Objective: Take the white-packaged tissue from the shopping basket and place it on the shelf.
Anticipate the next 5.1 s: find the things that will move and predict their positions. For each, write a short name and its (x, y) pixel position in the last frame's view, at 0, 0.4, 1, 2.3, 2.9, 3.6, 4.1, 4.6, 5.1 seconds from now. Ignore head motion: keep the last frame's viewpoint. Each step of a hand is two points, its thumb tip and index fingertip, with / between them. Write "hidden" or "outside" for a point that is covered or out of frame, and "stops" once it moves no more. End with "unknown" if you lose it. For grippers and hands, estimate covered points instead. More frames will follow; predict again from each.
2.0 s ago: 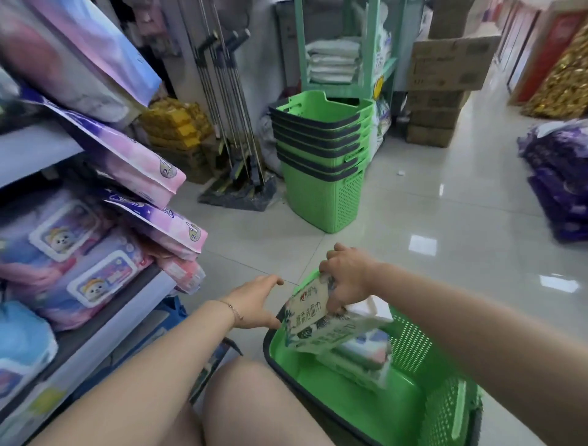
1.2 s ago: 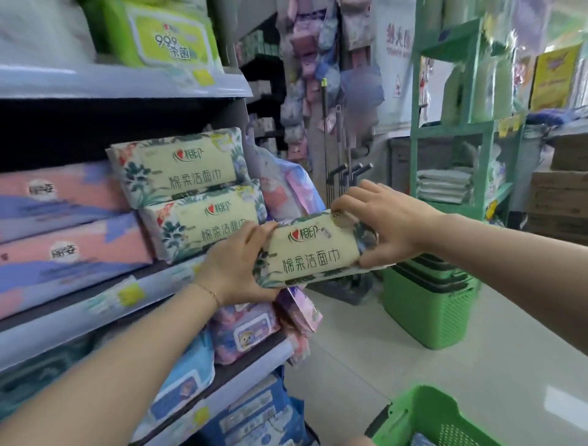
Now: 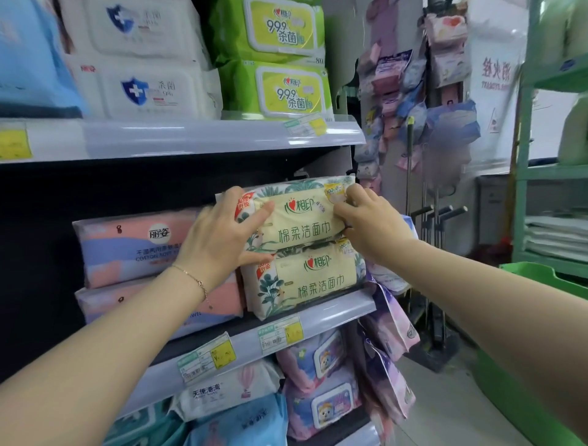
pink and blue tissue pack: outside outside outside outside outside outside outside (443, 391) (356, 333)
left hand: (263, 262)/(263, 209) (273, 241)/(267, 213) (434, 370)/(428, 345) outside outside outside outside (449, 399)/(393, 359) (358, 304)/(344, 314)
right hand: (360, 237)/(343, 213) (357, 254)/(355, 233) (469, 377)/(460, 353) outside outside outside (484, 383)/(520, 399) (445, 375)/(437, 306) (423, 372)/(390, 306)

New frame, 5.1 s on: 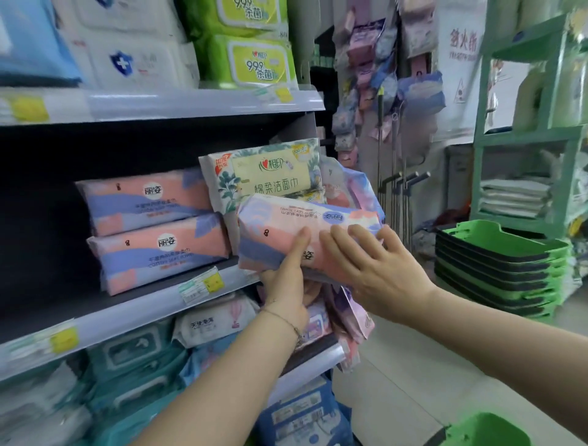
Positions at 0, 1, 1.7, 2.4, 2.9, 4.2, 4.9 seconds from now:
pink and blue tissue pack: (303, 237) (98, 201) (131, 193) (160, 205) stops
left hand: (311, 228)/(305, 244) (86, 228)/(52, 231) (108, 213)/(68, 210) (286, 286)/(281, 282) (432, 378)/(426, 354) outside outside
right hand: (358, 275)/(335, 230) (207, 213)/(158, 176) (176, 234)/(170, 205) (304, 287)/(311, 280) (441, 375)/(442, 360) outside outside

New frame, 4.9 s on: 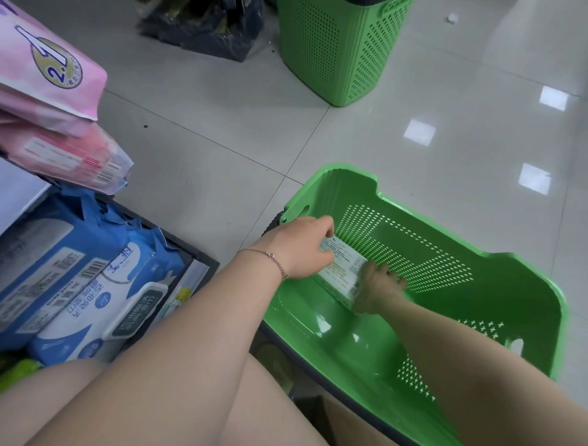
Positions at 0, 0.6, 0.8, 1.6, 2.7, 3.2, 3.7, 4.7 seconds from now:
cream floral tissue pack: (342, 269) (419, 269) (455, 234) hidden hidden hidden hidden hidden
left hand: (334, 249)/(335, 232) (340, 250)/(337, 206) (389, 299)/(361, 172) unknown
right hand: (359, 307)/(367, 269) (395, 237)/(397, 219) (392, 146)/(404, 154) unknown

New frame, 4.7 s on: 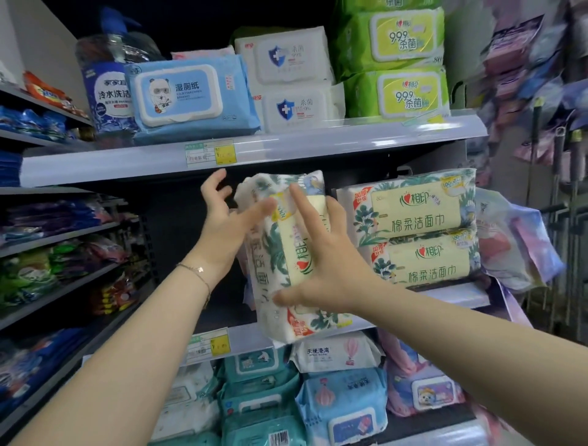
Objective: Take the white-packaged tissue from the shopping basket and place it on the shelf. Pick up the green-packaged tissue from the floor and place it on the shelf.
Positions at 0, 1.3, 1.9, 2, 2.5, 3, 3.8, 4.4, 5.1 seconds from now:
cream floral tissue pack: (289, 256) (286, 217) (284, 228) (283, 229) (283, 223) stops
left hand: (280, 204)/(237, 166) (240, 226)/(230, 212) (240, 241)/(236, 232) (240, 243)/(236, 233) (288, 272)/(287, 260) (486, 395)/(475, 377) outside outside/(375, 441) outside
right hand: (274, 302)/(293, 184) (313, 249)/(318, 203) (303, 253)/(314, 236) (308, 255)/(316, 239) (339, 275)/(342, 267) (505, 396)/(503, 378) outside outside outside

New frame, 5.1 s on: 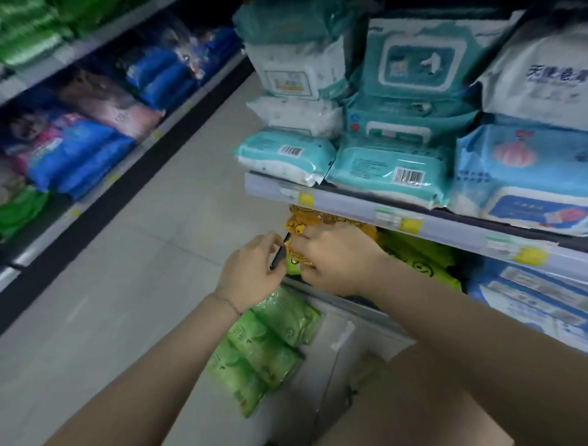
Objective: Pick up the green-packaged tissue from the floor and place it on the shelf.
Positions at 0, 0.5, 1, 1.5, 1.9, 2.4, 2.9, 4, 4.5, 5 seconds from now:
long green tissue pack: (263, 348) (263, 348) (249, 334) (243, 336) (187, 331) (142, 275) outside outside outside outside
left hand: (283, 260)/(281, 246) (250, 321)/(240, 310) (259, 340)/(260, 350) (245, 338)/(248, 342) (185, 340)/(193, 340) (119, 285)/(149, 267) (32, 21)/outside outside (158, 121)/(164, 86) (218, 289)/(216, 268)
right hand: (295, 256)/(286, 237) (240, 292)/(251, 279) (237, 295)/(243, 284) (235, 293)/(241, 284) (214, 297)/(204, 272) (227, 272)/(156, 217) (246, 44)/outside outside (184, 136)/(190, 110) (224, 291)/(225, 272)

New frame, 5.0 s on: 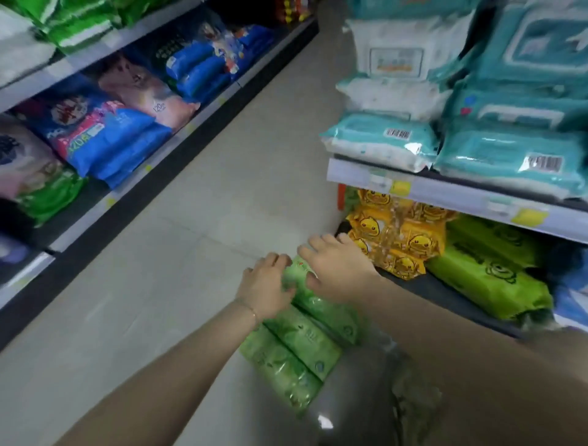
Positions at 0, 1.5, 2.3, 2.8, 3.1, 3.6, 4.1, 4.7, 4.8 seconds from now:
long green tissue pack: (278, 370) (267, 355) (225, 297) (174, 202) outside outside outside outside outside
left hand: (296, 282)/(290, 260) (292, 385)/(284, 396) (203, 310)/(212, 312) (97, 140)/(149, 188) outside outside outside outside (325, 27)/outside
right hand: (313, 283)/(311, 263) (291, 317)/(289, 302) (301, 272)/(285, 239) (328, 218)/(291, 141) (441, 30)/outside outside outside outside (377, 36)/(387, 8)

